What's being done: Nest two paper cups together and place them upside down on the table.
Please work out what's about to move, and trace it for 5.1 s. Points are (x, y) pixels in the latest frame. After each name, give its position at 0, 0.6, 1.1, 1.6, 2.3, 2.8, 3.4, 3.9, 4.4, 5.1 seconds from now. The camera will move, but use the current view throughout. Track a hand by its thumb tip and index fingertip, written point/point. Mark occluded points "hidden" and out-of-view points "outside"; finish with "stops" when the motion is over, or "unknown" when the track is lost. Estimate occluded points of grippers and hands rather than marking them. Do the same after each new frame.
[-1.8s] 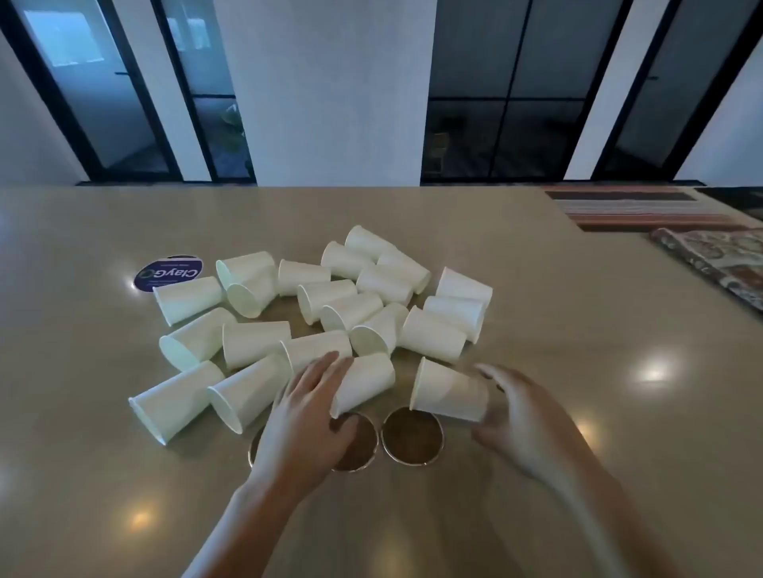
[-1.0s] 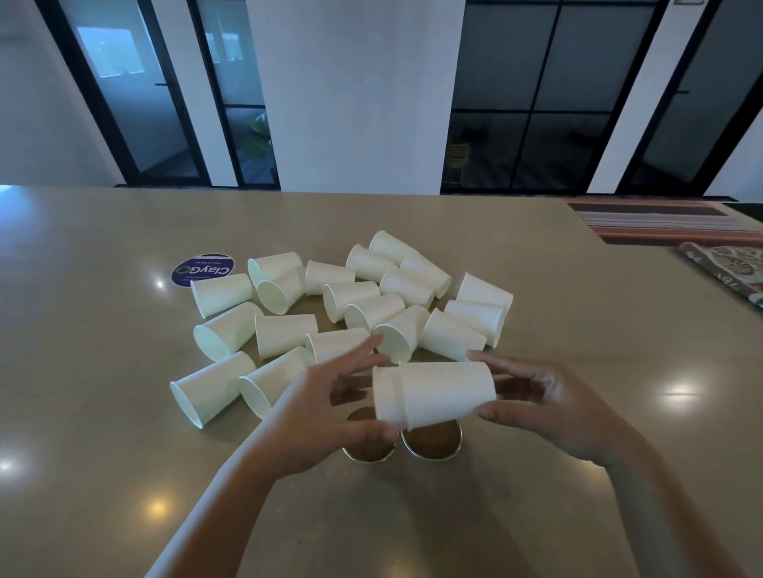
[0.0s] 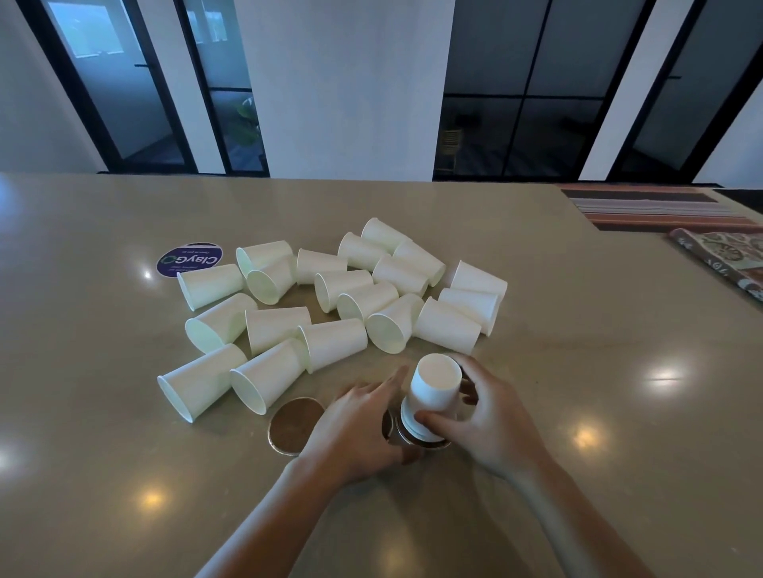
white paper cup: (433, 393) (432, 397) (433, 401) (454, 379) stops
white paper cup: (268, 375) (268, 375) (268, 375) (271, 366) (251, 357) (256, 336) (285, 355) (324, 402) (344, 430) (352, 435)
white paper cup: (333, 343) (333, 343) (333, 343) (333, 343) (306, 335) (312, 306) (320, 330) (336, 369) (348, 393) (355, 401)
left hand: (425, 448)/(406, 355) (426, 443)/(405, 360) (406, 439)/(400, 364) (284, 372)/(270, 345) (254, 397)/(239, 332) (222, 334)/(255, 296) (319, 405)/(301, 303) (347, 428)/(343, 374) (362, 446)/(356, 392) (360, 451)/(364, 395)
right hand: (418, 420)/(432, 364) (417, 427)/(429, 370) (419, 416)/(438, 342) (321, 360)/(320, 320) (312, 361)/(312, 318) (311, 334)/(343, 277) (316, 355)/(334, 271) (315, 394)/(323, 319) (334, 407)/(339, 354) (350, 411)/(354, 369)

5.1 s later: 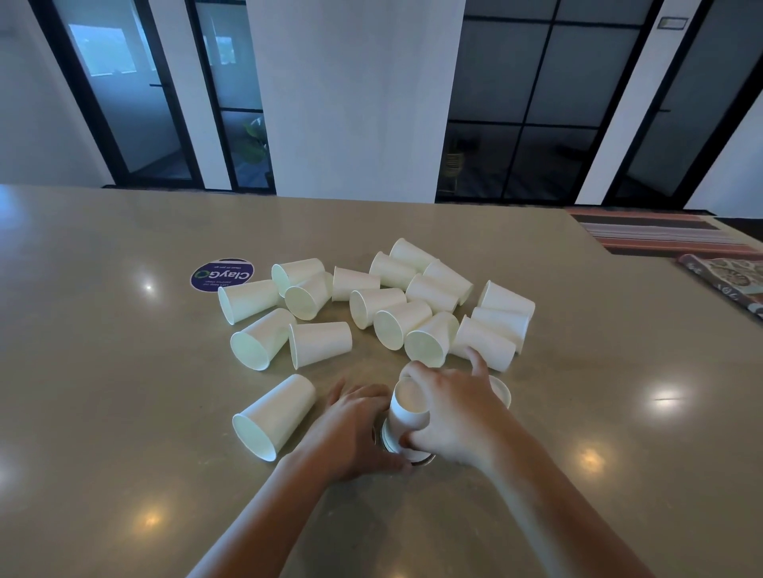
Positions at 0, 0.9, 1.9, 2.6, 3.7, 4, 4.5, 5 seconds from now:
white paper cup: (274, 417) (274, 417) (291, 356) (381, 318) (366, 336) (349, 383) (341, 414) (345, 421)
white paper cup: (321, 342) (321, 342) (321, 342) (319, 336) (336, 354) (334, 410) (339, 446) hidden
left hand: (413, 464)/(409, 410) (391, 443)/(393, 387) (281, 403)/(272, 325) (301, 347)/(290, 324) (327, 344)/(327, 312) (348, 429)/(337, 388) (352, 460)/(326, 442) (292, 451)/(324, 396)
right hand: (406, 424)/(406, 384) (393, 432)/(388, 359) (306, 366)/(313, 329) (390, 325)/(405, 297) (371, 351)/(376, 300) (341, 391)/(347, 343) (323, 412)/(322, 367) (320, 439)/(321, 352)

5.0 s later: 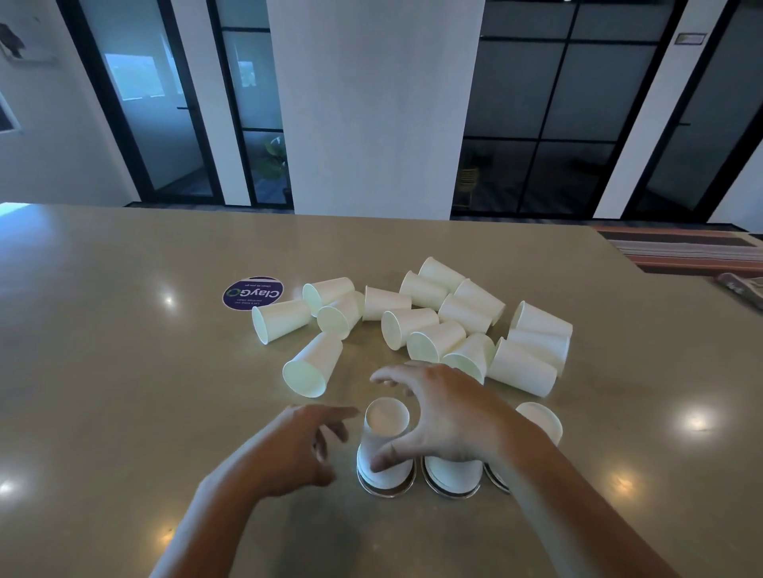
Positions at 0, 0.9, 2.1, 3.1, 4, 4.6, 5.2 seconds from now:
white paper cup: (312, 365) (381, 330) (467, 283) (402, 416) (403, 471) (397, 466) hidden
white paper cup: (522, 368) (527, 365) (528, 277) (412, 382) (397, 435) (390, 435) (397, 438)
left hand: (334, 479)/(364, 422) (390, 357)/(361, 314) (461, 263)/(470, 260) (411, 442)/(398, 369) (402, 480)/(399, 428) (387, 497)/(389, 439) (378, 347)/(408, 313)
right hand: (370, 470)/(365, 377) (541, 382)/(521, 345) (525, 320)/(521, 256) (410, 388)/(405, 336) (389, 447)/(388, 390) (386, 446)/(387, 388) (518, 338)/(469, 316)

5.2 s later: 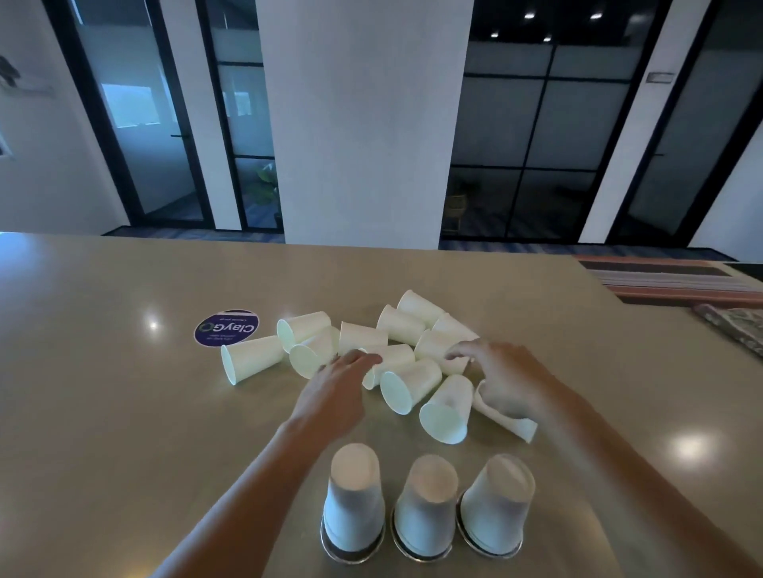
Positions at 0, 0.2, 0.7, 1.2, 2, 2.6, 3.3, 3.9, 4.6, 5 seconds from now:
white paper cup: (410, 385) (410, 385) (382, 361) (391, 345) (426, 397) (432, 538) hidden hidden hidden hidden
white paper cup: (447, 409) (447, 409) (451, 350) (437, 343) (458, 364) (435, 487) (429, 496) stops
white paper cup: (504, 416) (504, 416) (504, 416) (504, 416) (504, 416) (504, 416) (508, 415) (485, 407) (429, 386) (424, 375)
white paper cup: (526, 375) (526, 375) (526, 375) (526, 375) (526, 375) (526, 375) (526, 375) (526, 375) (498, 399) (505, 336)
left hand: (349, 390)/(381, 353) (389, 391)/(413, 366) (354, 347)/(365, 341) (375, 327)/(389, 325) (398, 385)/(433, 363) (385, 471)/(412, 419) (445, 419)/(455, 389) (472, 437)/(484, 381) (438, 416)/(423, 372) (434, 414)/(422, 370)
right hand: (492, 381)/(443, 357) (468, 398)/(428, 376) (453, 383)/(452, 338) (434, 372)/(417, 318) (459, 372)/(473, 318) (430, 515)/(426, 430) (477, 398)/(484, 384) (498, 435)/(496, 377) (487, 420)/(502, 377) (495, 339)/(525, 300)

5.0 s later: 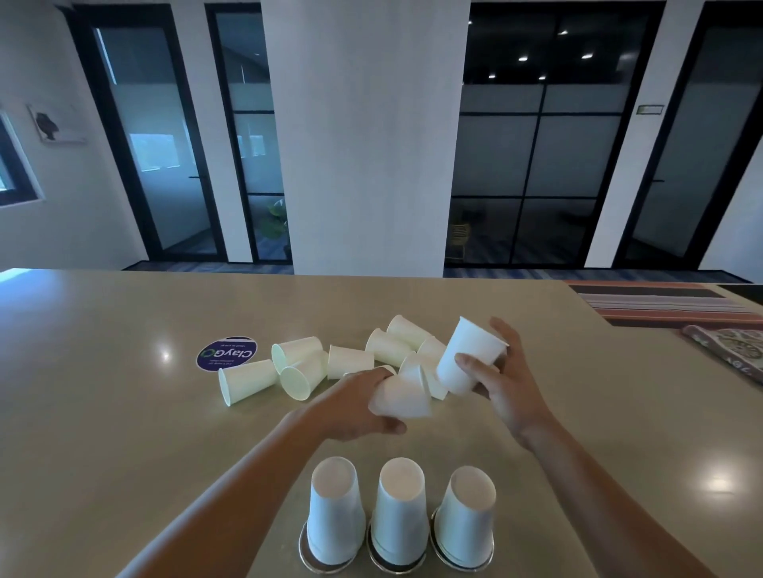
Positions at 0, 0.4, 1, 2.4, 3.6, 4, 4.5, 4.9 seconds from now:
white paper cup: (402, 394) (406, 364) (429, 376) (465, 511) stops
white paper cup: (470, 355) (438, 344) (465, 391) hidden hidden hidden hidden hidden
white paper cup: hidden hidden hidden hidden (362, 394) (350, 392) (339, 408) (319, 470)
white paper cup: (427, 375) (427, 375) (427, 375) (427, 375) (419, 395) (400, 375) (378, 374) (352, 419)
left hand: (406, 430)/(397, 389) (418, 390)/(403, 345) (444, 400)/(427, 352) (461, 461)/(457, 406) (359, 417)/(351, 384) (345, 405)/(349, 362) (337, 420)/(345, 364) (319, 505)/(346, 427)
right hand: (460, 358)/(488, 321) (453, 358)/(441, 332) (448, 414)/(440, 353) (508, 563)/(482, 467) (431, 418)/(436, 387) (422, 392)/(416, 358) (387, 381)/(383, 339) (351, 419)/(353, 381)

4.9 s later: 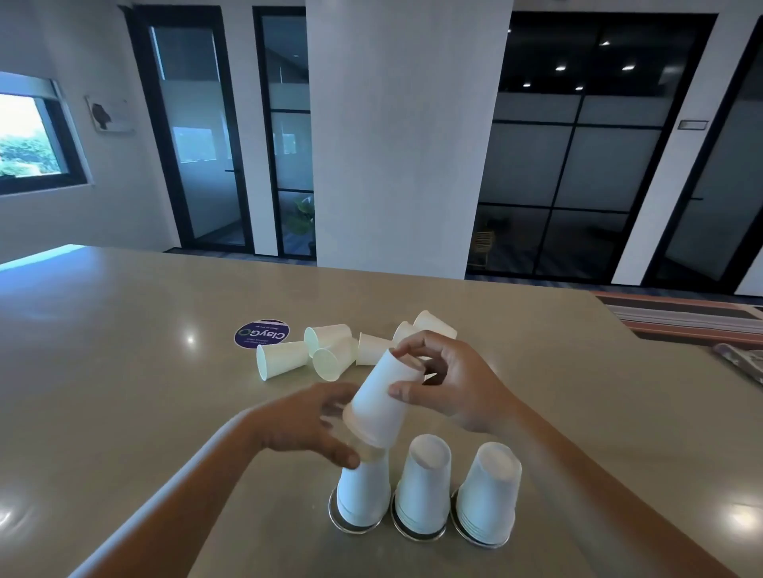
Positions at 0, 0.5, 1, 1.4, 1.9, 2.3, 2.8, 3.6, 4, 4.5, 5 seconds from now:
white paper cup: (365, 428) (356, 478) (354, 506) (354, 509) hidden hidden hidden hidden hidden hidden hidden
white paper cup: (385, 396) (364, 447) (358, 469) stops
white paper cup: (373, 349) (373, 349) (373, 349) (373, 349) (373, 349) (373, 349) (373, 349) (381, 352) (387, 341) (401, 360) (419, 410)
white paper cup: (451, 372) (451, 372) (451, 372) (451, 372) (451, 372) (451, 372) (451, 372) (435, 363) (449, 335) (449, 357) (447, 387)
left hand: (355, 466)/(381, 402) (342, 543)/(365, 448) (338, 532)/(366, 449) (340, 535)/(367, 450) (318, 507)/(338, 450) (321, 414)/(322, 410) (359, 364)/(370, 328) (374, 370)/(375, 338) (375, 366)/(379, 330) (397, 379)/(401, 332) (420, 444)/(433, 379)
right hand: (391, 390)/(393, 357) (359, 452)/(362, 411) (350, 474)/(357, 435) (347, 485)/(361, 441) (334, 468)/(358, 434) (363, 379)/(375, 383) (455, 378)/(450, 355) (447, 392)/(458, 370) (467, 362)/(469, 335) (471, 372)/(471, 341) (455, 379)/(459, 348)

